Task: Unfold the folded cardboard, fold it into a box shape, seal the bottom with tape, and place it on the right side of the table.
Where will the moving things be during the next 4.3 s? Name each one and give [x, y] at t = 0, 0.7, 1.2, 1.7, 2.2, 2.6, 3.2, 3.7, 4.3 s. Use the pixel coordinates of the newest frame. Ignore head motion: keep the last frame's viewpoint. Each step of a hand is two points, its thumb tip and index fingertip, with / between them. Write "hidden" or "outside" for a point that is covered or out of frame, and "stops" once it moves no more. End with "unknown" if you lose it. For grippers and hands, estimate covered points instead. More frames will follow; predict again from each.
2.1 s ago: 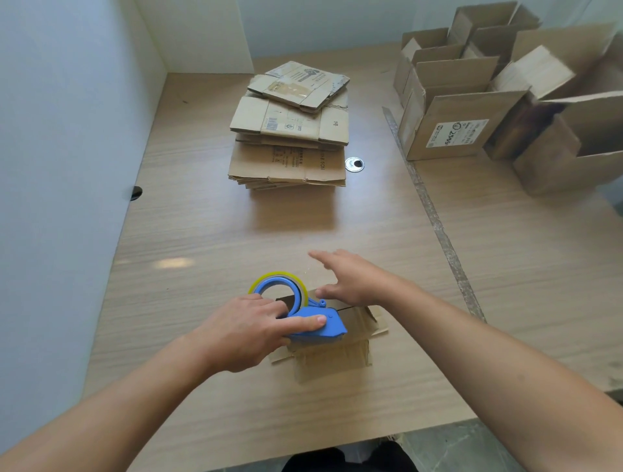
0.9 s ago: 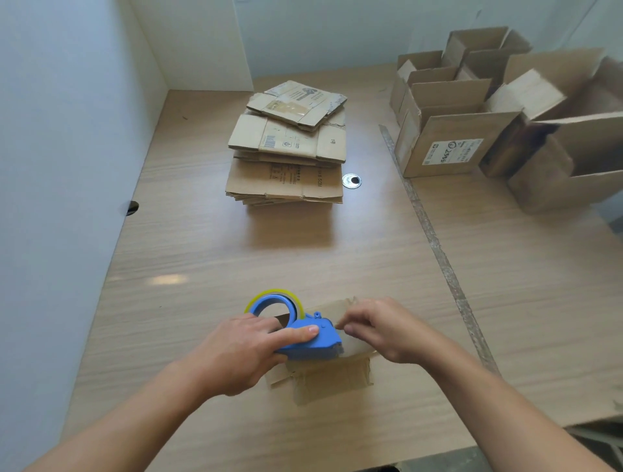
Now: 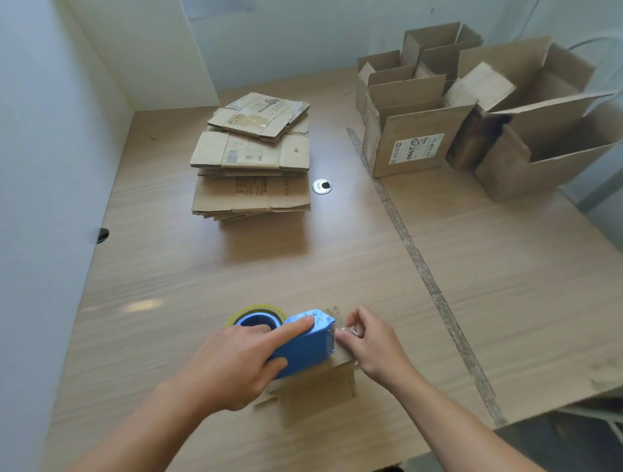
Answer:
blue tape dispenser with yellow roll: [287, 340] [273, 355] [279, 353] [280, 354] [275, 352] [252, 359] [255, 364] [253, 367] [283, 360]
small cardboard box with marker-written label: [313, 375] [313, 375] [313, 375] [313, 375] [312, 369] [312, 368] [313, 362] [317, 366] [318, 379]
left hand: [290, 348]/[309, 306] [280, 337]/[302, 304] [288, 334]/[307, 302] [301, 330]/[306, 301] [296, 331]/[300, 303] [276, 342]/[285, 320] [274, 342]/[285, 314] [278, 344]/[289, 313] [300, 338]/[309, 316]
right hand: [337, 333]/[349, 331] [336, 329]/[346, 328] [345, 328]/[350, 330] [342, 327]/[345, 324] [333, 366]/[323, 306] [329, 362]/[314, 310] [330, 328]/[333, 308] [326, 329]/[314, 329] [337, 319]/[342, 324]

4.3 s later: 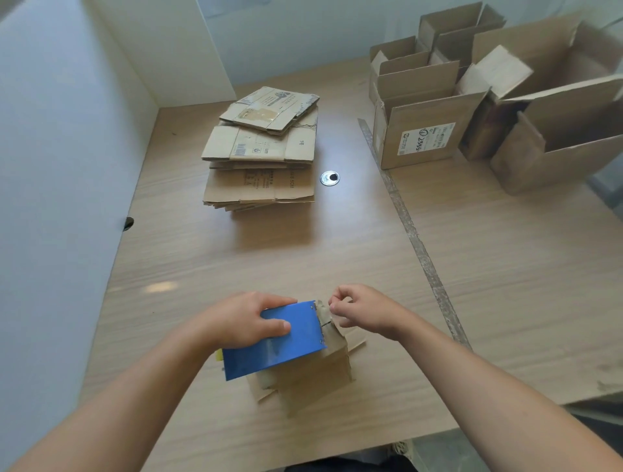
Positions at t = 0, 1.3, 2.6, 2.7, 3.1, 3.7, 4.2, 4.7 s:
blue tape dispenser with yellow roll: [273, 340] [281, 337] [278, 338] [277, 338] [212, 365] [167, 409] [184, 410] [216, 395]
small cardboard box with marker-written label: [306, 360] [306, 360] [307, 359] [305, 360] [300, 354] [285, 359] [280, 361] [276, 359]
left hand: [289, 321]/[300, 301] [300, 315]/[304, 299] [295, 318]/[304, 301] [291, 319]/[301, 302] [229, 349]/[250, 332] [177, 393]/[202, 372] [197, 394]/[218, 375] [231, 373]/[240, 358]
right hand: [329, 306]/[333, 310] [338, 321]/[341, 324] [323, 361]/[311, 287] [325, 358]/[312, 286] [322, 356]/[298, 294] [323, 355]/[294, 323] [328, 351]/[293, 328] [279, 395]/[261, 343]

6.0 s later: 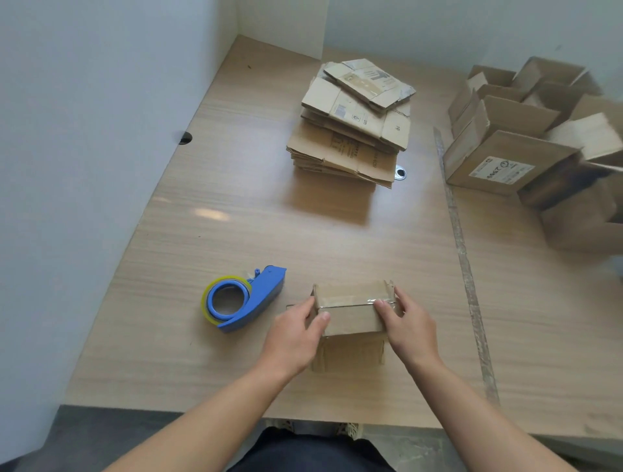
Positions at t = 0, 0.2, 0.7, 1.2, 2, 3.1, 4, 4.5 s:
small cardboard box with marker-written label: [352, 321] [350, 313] [349, 310] [357, 299] [368, 282] [377, 287] [401, 288] [508, 236]
left hand: [325, 310]/[325, 298] [324, 298]/[312, 279] [332, 295]/[318, 277] [334, 287]/[333, 268] [342, 280]/[337, 249] [361, 307]/[349, 278] [383, 294]/[377, 268] [458, 231]/[451, 217]
right hand: [377, 300]/[390, 287] [388, 302]/[379, 295] [391, 305]/[382, 305] [401, 293]/[393, 306] [403, 297]/[414, 276] [386, 309]/[382, 314] [395, 321]/[394, 294] [507, 264]/[503, 242]

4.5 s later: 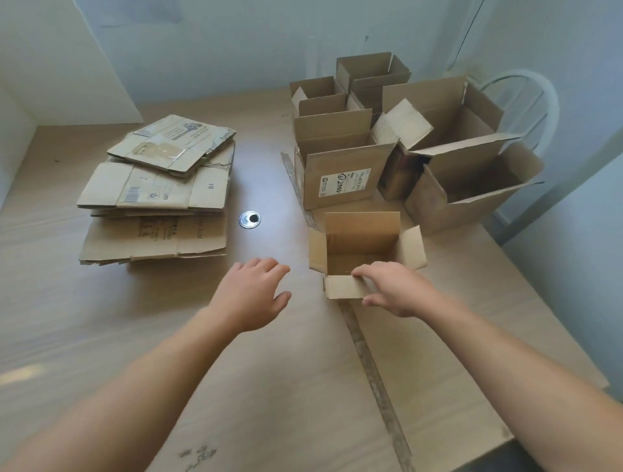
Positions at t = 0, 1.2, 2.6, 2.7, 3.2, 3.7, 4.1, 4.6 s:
small cardboard box with marker-written label: [364, 255] [385, 201] stops
small cardboard box with torn barcode label: [172, 143] [172, 143] [204, 175] [217, 204] [253, 314] [241, 343] [226, 362] [231, 359]
left hand: [290, 290]/[286, 270] [260, 221]/[251, 208] [90, 162]/[103, 152] [99, 195]/[115, 183] [174, 342]/[157, 303] [194, 367]/[180, 328] [172, 370]/[171, 341] [138, 383]/[161, 348]
right hand: [360, 298]/[352, 271] [302, 209]/[302, 202] [249, 198]/[276, 160] [257, 214]/[270, 184] [296, 295]/[300, 289] [283, 310]/[290, 292] [246, 370]/[256, 329] [277, 317]/[252, 337]

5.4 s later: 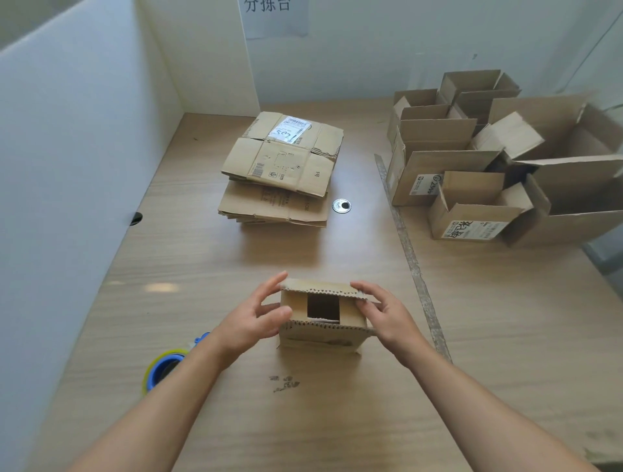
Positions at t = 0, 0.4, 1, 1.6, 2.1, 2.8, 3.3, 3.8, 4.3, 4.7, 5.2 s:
blue tape dispenser with yellow roll: [175, 364] [175, 364] [175, 364] [189, 364] [186, 366] [236, 316] [287, 306] [284, 302] stops
small cardboard box with torn barcode label: [324, 313] [321, 316] [313, 324] [315, 322] [312, 323] [317, 323] stops
left hand: [291, 311]/[288, 274] [295, 312]/[295, 296] [290, 322]/[292, 312] [208, 375]/[197, 339] [207, 375]/[190, 336] [240, 331]/[243, 285] [277, 334]/[308, 292] [281, 322]/[303, 306] [269, 324]/[305, 310] [268, 330]/[306, 302] [268, 323]/[306, 298]
right hand: [357, 299]/[347, 283] [345, 309]/[343, 289] [310, 339]/[304, 316] [318, 346]/[301, 323] [308, 340]/[299, 316] [319, 341]/[301, 320] [331, 312]/[316, 301] [336, 324]/[323, 318] [321, 296]/[310, 289] [307, 289]/[297, 290] [315, 297]/[296, 284]

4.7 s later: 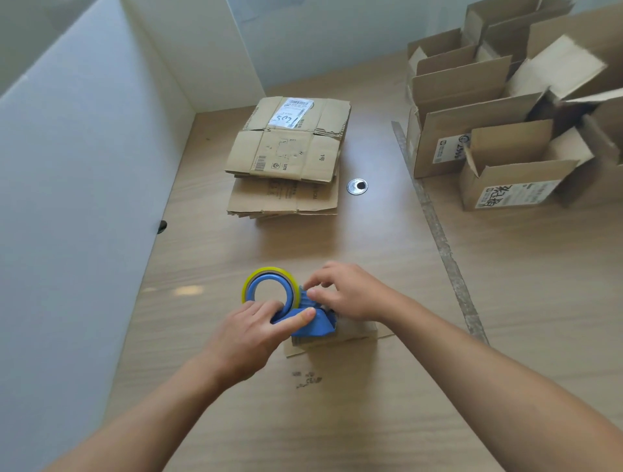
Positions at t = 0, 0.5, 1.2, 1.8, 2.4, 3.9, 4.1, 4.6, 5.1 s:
blue tape dispenser with yellow roll: [289, 306] [287, 301] [288, 297] [289, 294] [286, 292] [290, 296] [290, 298] [281, 317] [290, 316]
left hand: [276, 332]/[309, 303] [276, 325]/[310, 298] [283, 322]/[308, 287] [283, 322]/[306, 290] [282, 317]/[307, 282] [296, 314]/[314, 281] [296, 304]/[315, 267] [290, 304]/[312, 276] [303, 304]/[322, 297]
right hand: [312, 288]/[303, 288] [322, 295]/[302, 283] [323, 289]/[307, 284] [332, 288]/[303, 279] [304, 272]/[294, 261] [362, 300]/[373, 285] [360, 303]/[366, 279] [361, 308]/[360, 284] [365, 294]/[372, 283]

